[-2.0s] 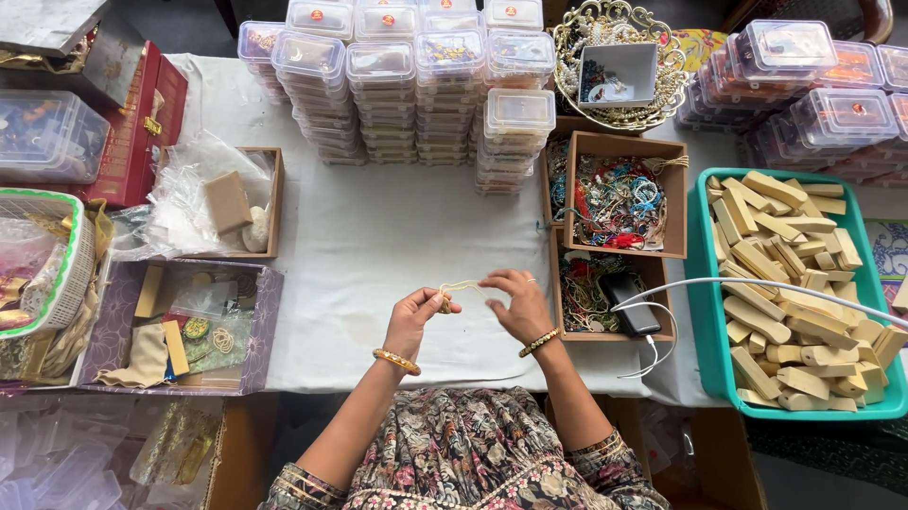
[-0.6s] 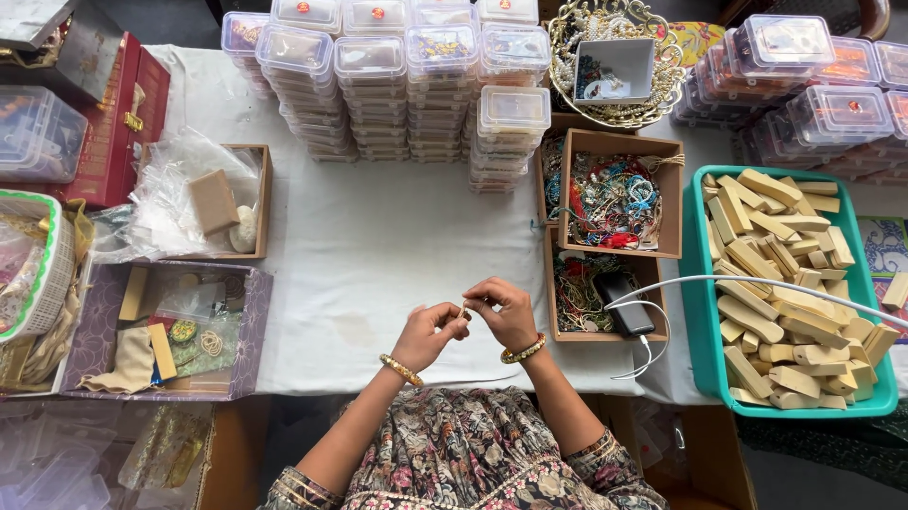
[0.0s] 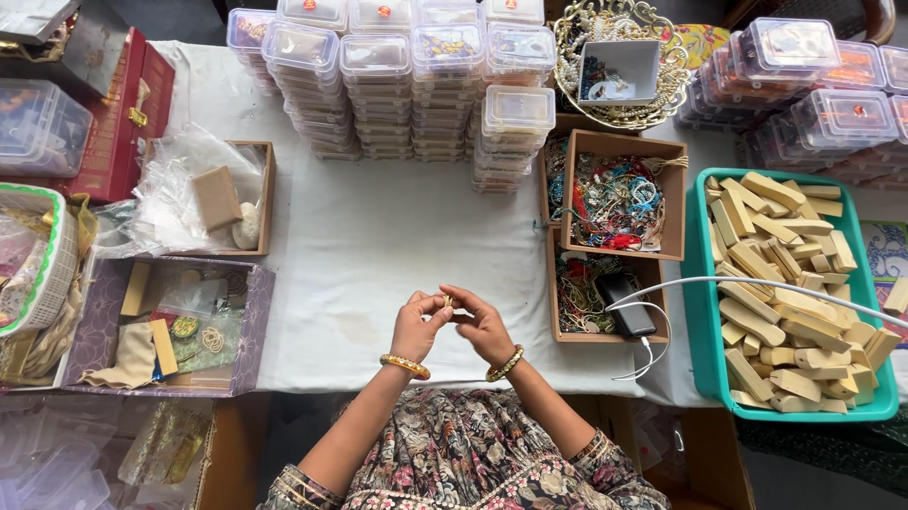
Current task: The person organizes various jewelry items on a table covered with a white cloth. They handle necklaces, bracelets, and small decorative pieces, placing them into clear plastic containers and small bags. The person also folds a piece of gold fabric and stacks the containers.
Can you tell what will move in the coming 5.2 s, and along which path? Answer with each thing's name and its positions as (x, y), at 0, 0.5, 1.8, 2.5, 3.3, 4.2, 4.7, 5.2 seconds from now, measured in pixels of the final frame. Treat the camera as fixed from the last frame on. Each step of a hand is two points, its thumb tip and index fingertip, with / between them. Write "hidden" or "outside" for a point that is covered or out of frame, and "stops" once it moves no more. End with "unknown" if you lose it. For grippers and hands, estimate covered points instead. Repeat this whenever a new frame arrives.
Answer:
gold beaded necklace: (448, 302) (448, 305) (449, 309) (410, 306) (396, 295) (463, 324) (450, 320) (434, 299)
small clear plastic bag: hidden hidden hidden hidden hidden (407, 270) (407, 273) (423, 280)
left hand: (451, 310)/(454, 305) (451, 314)/(450, 310) (439, 299)/(439, 300) (384, 295)/(375, 289) (188, 224)/(186, 230) (415, 304)/(417, 289) (409, 291)/(413, 289) (421, 292)/(418, 291)
right hand: (454, 322)/(445, 288) (444, 322)/(440, 296) (458, 296)/(440, 296) (410, 301)/(402, 291) (400, 284)/(393, 281) (470, 313)/(457, 311) (453, 308)/(444, 305) (431, 289)/(430, 290)

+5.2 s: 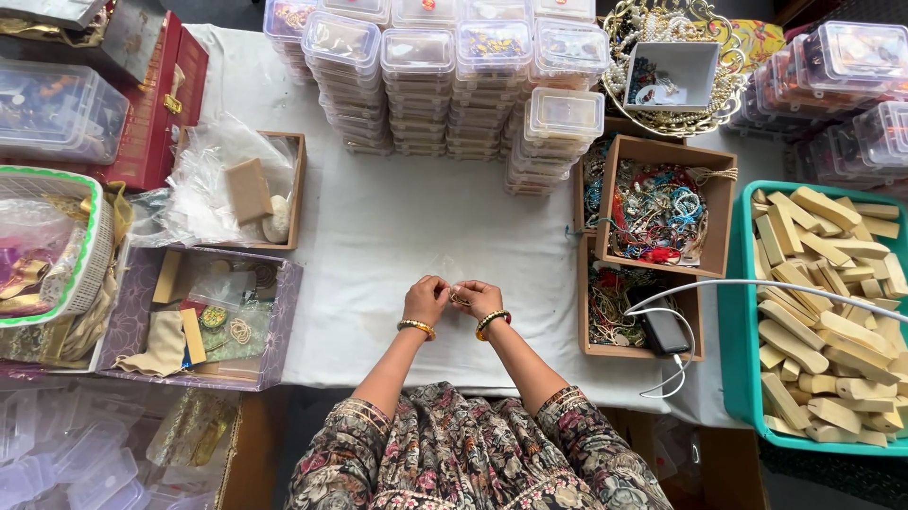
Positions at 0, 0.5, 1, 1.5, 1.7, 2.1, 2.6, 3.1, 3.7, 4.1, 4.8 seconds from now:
gold beaded necklace: (460, 296) (465, 291) (477, 291) (479, 287) (477, 281) (473, 278) (476, 278) (470, 284) (464, 294) (461, 295) (457, 297)
small clear plastic bag: (450, 276) (461, 277) (461, 269) (470, 274) (468, 272) (473, 273) (479, 271) (471, 274) (461, 276) (456, 284) (457, 292)
left hand: (447, 288)/(445, 288) (461, 295)/(455, 286) (455, 281)/(453, 282) (461, 280)/(458, 281) (463, 281)/(460, 283) (465, 279)/(462, 282) (469, 280)/(464, 282) (464, 271)/(460, 260) (443, 277)/(447, 271) (448, 284)/(447, 276) (359, 263)/(357, 255)
right hand: (458, 286)/(456, 287) (463, 285)/(461, 287) (474, 281)/(474, 281) (487, 278)/(477, 271) (484, 278)/(475, 269) (481, 280)/(483, 269) (487, 273)/(493, 264) (475, 283)/(475, 255) (475, 279)/(477, 268) (471, 286)/(473, 279) (456, 294)/(455, 286)

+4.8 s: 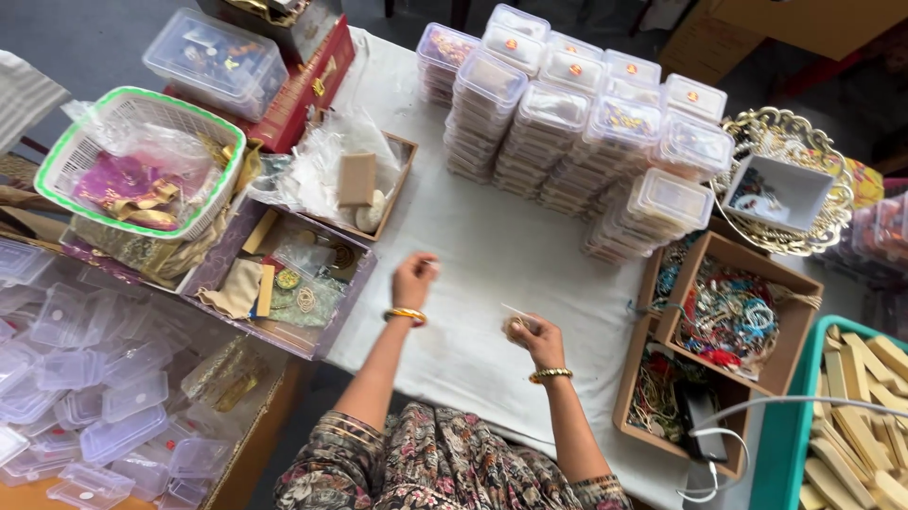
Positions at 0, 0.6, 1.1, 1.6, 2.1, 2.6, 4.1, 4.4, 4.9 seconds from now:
gold beaded necklace: (514, 327) (532, 350) (533, 352) (531, 351) (531, 350) (531, 353) (528, 352) (528, 362) (531, 369)
small clear plastic bag: (515, 323) (529, 347) (528, 348) (527, 349) (527, 347) (526, 349) (526, 347) (527, 359) (532, 368)
sheer gold fabric pouch: (250, 167) (250, 167) (250, 167) (250, 167) (250, 167) (253, 165) (480, 274) (454, 279) (455, 274)
glittery gold fabric packet: (216, 150) (211, 146) (202, 121) (157, 178) (180, 179) (187, 183) stops
left hand: (435, 267)/(435, 259) (198, 156)/(200, 152) (187, 128)/(181, 115) (153, 173)/(150, 169) (246, 200)/(238, 182) (265, 195)/(264, 182) (460, 279)/(458, 278) (436, 304)/(426, 289) (485, 306)/(489, 293)
right hand: (515, 324)/(514, 316) (532, 345)/(532, 343) (531, 346)/(530, 345) (530, 346)/(530, 345) (530, 345)/(530, 345) (531, 346)/(531, 346) (527, 347)/(526, 344) (526, 354)/(523, 351) (529, 362)/(526, 355)

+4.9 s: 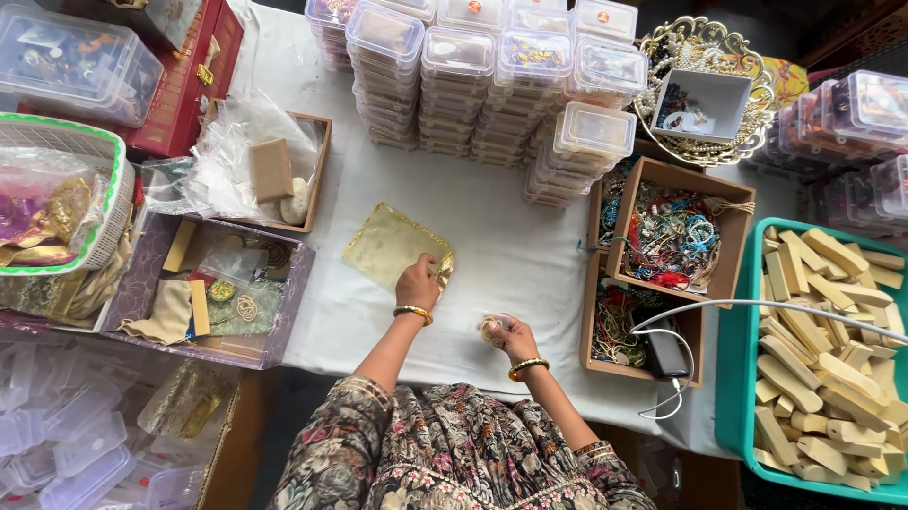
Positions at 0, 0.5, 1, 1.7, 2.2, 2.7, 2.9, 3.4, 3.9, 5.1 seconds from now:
gold beaded necklace: (492, 329) (473, 298) (458, 294) (438, 287) (443, 284) (426, 280) (418, 278) (432, 273) (428, 285) hidden
small clear plastic bag: (492, 327) (470, 294) (457, 290) (438, 285) (443, 281) (428, 279) (421, 278) (434, 273) hidden hidden
sheer gold fabric pouch: (397, 249) (424, 262) (431, 273) (422, 285) (424, 277) (450, 251) (449, 288) (465, 289) (460, 287) (448, 286)
left hand: (434, 276)/(435, 262) (458, 283)/(461, 265) (477, 303)/(485, 282) (450, 348)/(453, 317) (451, 336)/(450, 310) (440, 291)/(443, 275) (481, 348)/(489, 331) (409, 322)/(426, 301) (412, 294)/(415, 293) (457, 311)/(470, 291)
right hand: (489, 322)/(485, 316) (473, 293)/(474, 285) (468, 293)/(463, 285) (474, 283)/(474, 276) (468, 270)/(475, 262) (472, 245)/(464, 233) (500, 269)/(495, 258) (513, 332)/(497, 304) (506, 307)/(503, 298) (482, 294)/(487, 280)

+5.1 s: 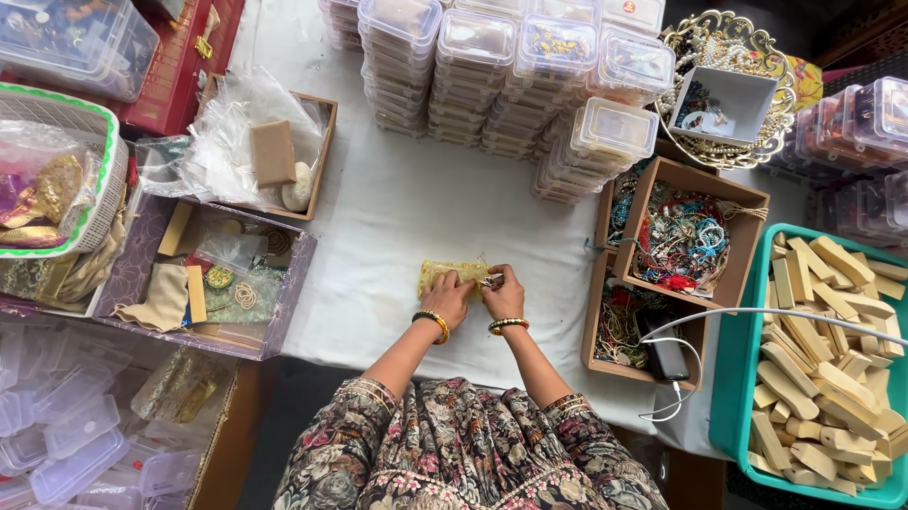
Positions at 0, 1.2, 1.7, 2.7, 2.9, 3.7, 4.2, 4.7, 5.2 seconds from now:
sheer gold fabric pouch: (453, 276) (447, 275) (441, 277) (438, 282) (438, 282) (435, 280) (440, 264) (463, 275) (485, 283)
left hand: (461, 303)/(475, 283) (442, 277)/(443, 271) (432, 287)/(427, 270) (430, 283)/(424, 275) (432, 284)/(425, 268) (426, 274)/(422, 253) (424, 275)/(429, 269) (384, 319)/(394, 308) (181, 438)/(167, 438)
right hand: (487, 286)/(493, 272) (449, 288)/(463, 265) (453, 290)/(453, 268) (445, 288)/(433, 265) (449, 288)/(433, 262) (435, 282)/(446, 258) (459, 269)/(455, 260) (468, 279)/(466, 283) (490, 282)/(490, 283)

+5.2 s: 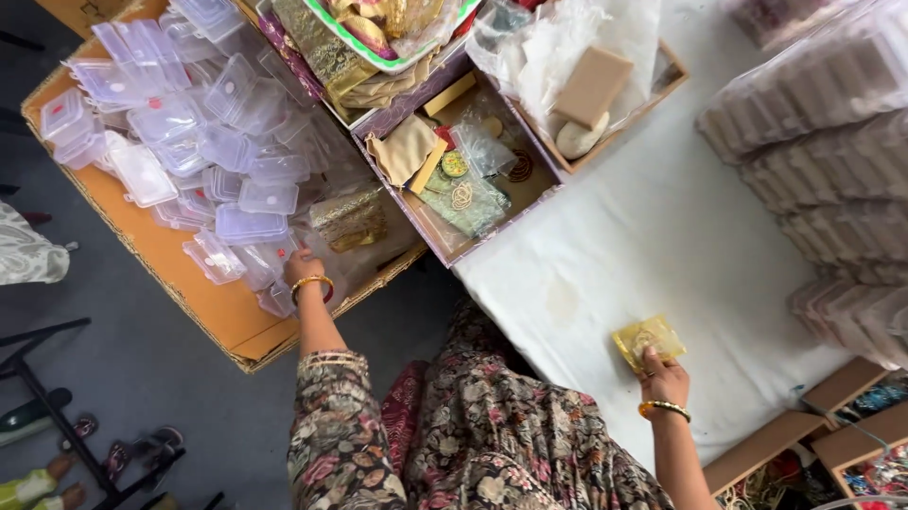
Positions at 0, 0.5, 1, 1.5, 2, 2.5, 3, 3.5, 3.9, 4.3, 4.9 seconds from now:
sheer gold fabric pouch: (647, 343) (654, 345) (647, 336) (655, 353) (671, 363) (689, 389) (709, 398) (722, 399) (680, 361) (661, 355) (684, 375)
empty clear plastic container: (301, 249) (273, 257) (281, 252) (324, 224) (628, 320) (663, 345) (683, 361) (665, 369) (653, 369) (647, 382) (666, 381)
left hand: (318, 256)/(309, 247) (298, 276)/(291, 257) (303, 291)/(305, 279) (316, 246)/(315, 239) (597, 301)/(613, 300) (638, 335)/(662, 323) (677, 347)/(678, 322) (645, 380)/(682, 354) (646, 373)/(650, 382) (637, 374)/(641, 382) (648, 377)/(671, 376)
right hand: (654, 347)/(650, 346) (657, 349)/(655, 348) (651, 341)/(649, 340) (659, 359)/(656, 357) (674, 371)/(671, 357) (689, 395)/(688, 385) (712, 406)/(711, 397) (724, 404)/(726, 396) (688, 368)/(683, 359) (669, 367)/(680, 360) (691, 372)/(707, 356)

